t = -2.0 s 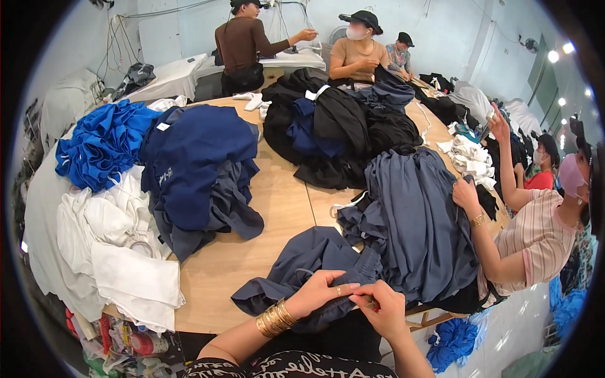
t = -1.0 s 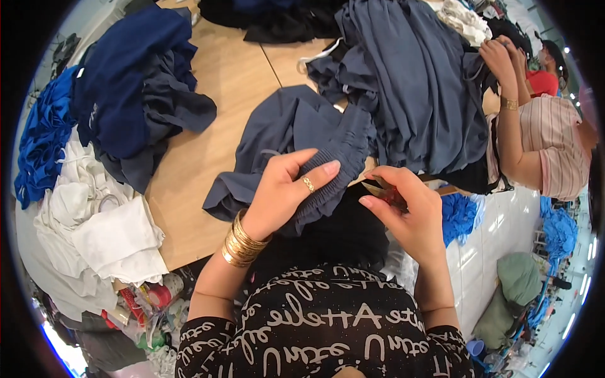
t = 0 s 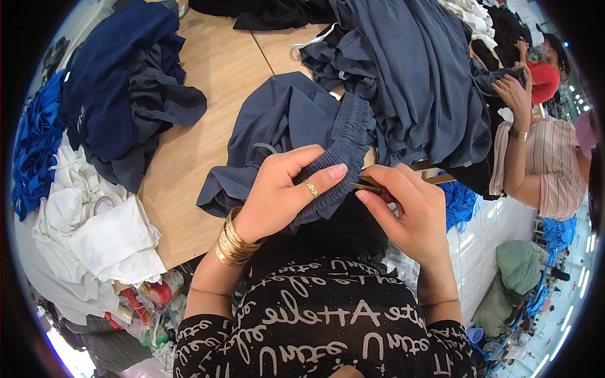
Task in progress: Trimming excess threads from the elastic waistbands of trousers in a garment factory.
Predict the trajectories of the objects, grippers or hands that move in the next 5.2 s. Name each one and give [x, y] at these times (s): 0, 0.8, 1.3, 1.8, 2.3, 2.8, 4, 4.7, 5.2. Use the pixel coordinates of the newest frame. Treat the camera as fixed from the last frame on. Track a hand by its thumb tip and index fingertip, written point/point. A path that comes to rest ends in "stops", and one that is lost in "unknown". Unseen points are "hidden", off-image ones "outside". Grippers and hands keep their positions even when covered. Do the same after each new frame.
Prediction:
red-handled thread snips: [375, 190] [378, 190] [364, 177] [361, 185] [396, 195] [388, 184] [397, 170] [366, 181] [375, 158]
gray-blue elastic-waist trousers: [295, 140] [291, 140] [322, 128] [320, 133] [292, 134] [276, 142] [307, 130] [306, 137] [314, 134]
left hand: [341, 169]/[331, 174] [344, 173]/[337, 172] [327, 165]/[324, 162] [333, 156]/[329, 158] [343, 154]/[328, 169] [348, 162]/[335, 171] [339, 156]/[331, 159] [292, 131]/[278, 133] [395, 37]/[390, 24]
right hand: [364, 194]/[370, 175] [366, 194]/[372, 177] [349, 181]/[354, 162] [347, 177]/[353, 158] [357, 181]/[366, 159] [361, 170]/[368, 167] [380, 173]/[377, 173] [356, 180]/[357, 173] [371, 156]/[373, 151]

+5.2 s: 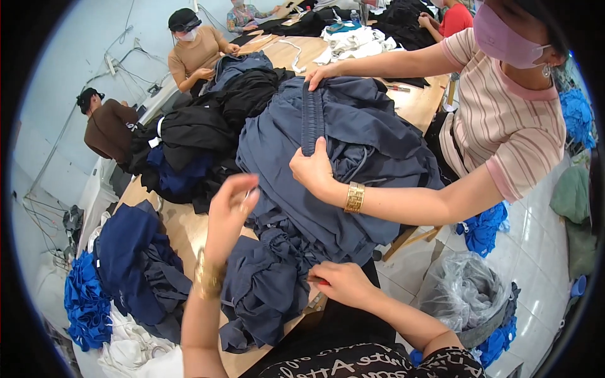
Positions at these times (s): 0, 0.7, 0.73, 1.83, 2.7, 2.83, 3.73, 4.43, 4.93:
red-handled thread snips: [319, 281] [310, 257] [311, 258] [297, 256] [298, 257] [299, 258] [317, 272] [314, 277] [316, 277]
gray-blue elastic-waist trousers: [359, 132] [359, 132] [359, 132] [362, 132] [352, 132] [352, 132] [337, 145] [329, 135] [330, 134]
left hand: [258, 194]/[255, 179] [308, 95]/[317, 95] [308, 95]/[317, 95] [297, 86]/[303, 91] [315, 137]/[297, 112] [307, 122]/[307, 118] [303, 134]/[306, 132] [280, 125]/[290, 122] [274, 121]/[290, 118]
right hand: [313, 281]/[315, 275] [314, 260]/[312, 253] [314, 260]/[312, 253] [303, 260]/[301, 249] [305, 261]/[303, 250] [305, 261]/[303, 251] [317, 274]/[311, 267] [317, 280]/[311, 272] [317, 280]/[311, 272]

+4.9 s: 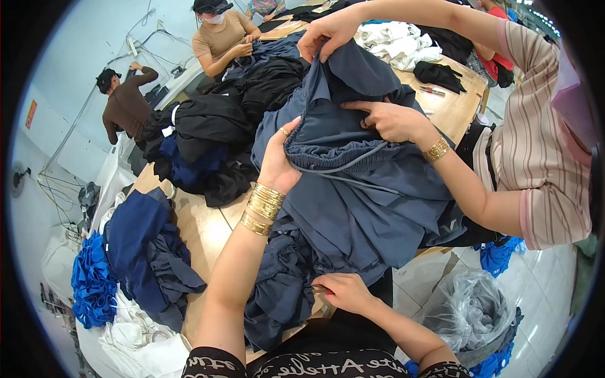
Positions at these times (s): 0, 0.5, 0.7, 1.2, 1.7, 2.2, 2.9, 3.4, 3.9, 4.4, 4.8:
red-handled thread snips: [321, 289] [322, 288] [322, 289] [324, 291] [323, 290] [326, 289] [323, 297] [322, 296] [320, 302] [323, 305] [369, 256]
gray-blue elastic-waist trousers: [354, 142] [357, 150] [356, 150] [352, 154] [348, 149] [353, 150] [350, 155] [341, 156] [338, 161] [340, 158] [368, 149]
left hand: [292, 121]/[311, 118] [301, 134]/[306, 128] [302, 136]/[308, 128] [307, 134]/[309, 126] [310, 133]/[309, 124] [317, 136]/[316, 127] [308, 141]/[310, 132] [298, 139]/[301, 129] [284, 135]/[293, 131] [299, 144]/[303, 135] [326, 177]/[329, 167]
right hand: [322, 292]/[317, 283] [323, 293]/[318, 284] [324, 292]/[318, 284] [327, 292]/[320, 285] [326, 291]/[318, 285] [330, 291]/[322, 284] [326, 298]/[318, 292] [325, 298]/[315, 290] [322, 303]/[315, 295] [323, 305]/[316, 297] [346, 244]/[337, 230]

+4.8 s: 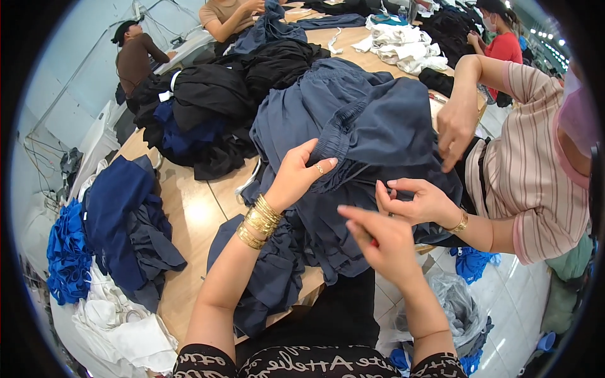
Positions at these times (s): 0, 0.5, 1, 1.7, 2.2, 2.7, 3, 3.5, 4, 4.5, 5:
red-handled thread snips: [372, 241] [355, 213] [375, 168] [365, 159] [362, 164] [354, 165] [373, 141] [369, 266] [303, 252] [270, 271] [274, 297]
gray-blue elastic-waist trousers: [267, 274] [267, 274] [267, 274] [267, 274] [267, 274] [267, 274] [267, 274] [267, 274] [268, 276] [250, 286] [247, 286]
gray-blue elastic-waist trousers: [383, 137] [383, 153] [381, 143] [387, 142] [379, 137] [377, 149] [354, 147] [358, 233] stops
left hand: [334, 159]/[336, 150] [333, 170]/[337, 158] [317, 180]/[317, 169] [311, 179]/[312, 170] [314, 182]/[313, 172] [318, 181]/[315, 174] [330, 148]/[324, 145] [237, 240]/[234, 238] [245, 273]/[239, 269] [226, 274]/[235, 263] [226, 282]/[236, 275]
right hand: [349, 228]/[343, 212] [353, 216]/[344, 179] [365, 163]/[362, 152] [360, 158]/[352, 139] [360, 165]/[351, 145] [358, 167]/[348, 145] [370, 137]/[363, 114] [357, 259]/[354, 254] [286, 253]/[289, 247] [248, 278]/[248, 261] [254, 295]/[249, 284]

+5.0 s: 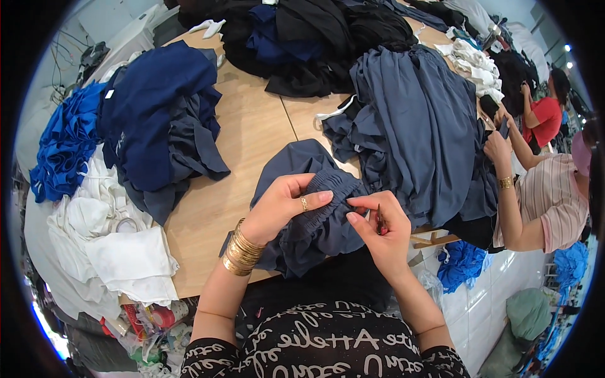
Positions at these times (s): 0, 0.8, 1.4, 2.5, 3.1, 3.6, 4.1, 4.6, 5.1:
red-handled thread snips: [380, 221] [381, 223] [386, 203] [353, 226] [354, 225] [355, 228] [357, 231] [340, 233] [325, 224]
gray-blue elastic-waist trousers: [307, 213] [310, 205] [312, 206] [306, 203] [307, 202] [308, 203] [308, 204] [308, 197] [284, 224]
left hand: [330, 193]/[335, 191] [347, 215]/[344, 213] [332, 227]/[331, 214] [301, 230]/[327, 221] [306, 229]/[330, 221] [309, 229]/[331, 222] [318, 231]/[334, 224] [306, 232]/[321, 221] [305, 222]/[303, 207]
right hand: [352, 216]/[355, 202] [371, 229]/[383, 214] [355, 223]/[359, 208] [351, 235]/[359, 217] [349, 235]/[358, 221] [353, 234]/[364, 222] [352, 236]/[363, 225] [338, 242]/[356, 230] [332, 238]/[343, 224]

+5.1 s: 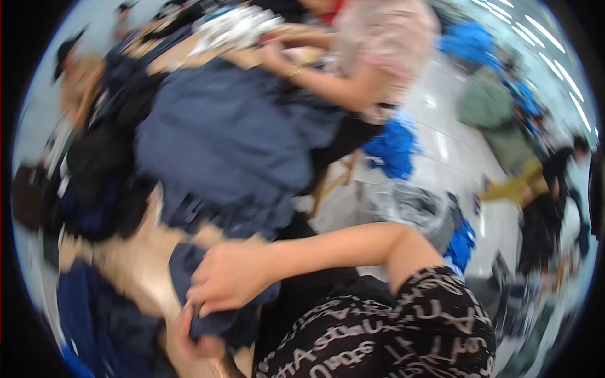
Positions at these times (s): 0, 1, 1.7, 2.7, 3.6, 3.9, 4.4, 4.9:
red-handled thread snips: [199, 307] [234, 274] [231, 208] [286, 246] [226, 289] [229, 289] [233, 289] [236, 287]
gray-blue elastic-waist trousers: [217, 307] [187, 296] [207, 296] [206, 286] [193, 291] [194, 290] [194, 289] hidden
left hand: [199, 310]/[187, 305] [214, 304]/[205, 297] [203, 304]/[204, 303] [185, 300]/[174, 287] [215, 312]/[207, 305] [213, 313]/[210, 305] [214, 313]/[214, 306] unknown
right hand: [213, 309]/[210, 292] [232, 307]/[213, 279] [223, 228]/[227, 229] [262, 246]/[250, 246] [229, 292]/[223, 282] [236, 291]/[228, 281] [234, 296]/[230, 286] [233, 299]/[234, 287]

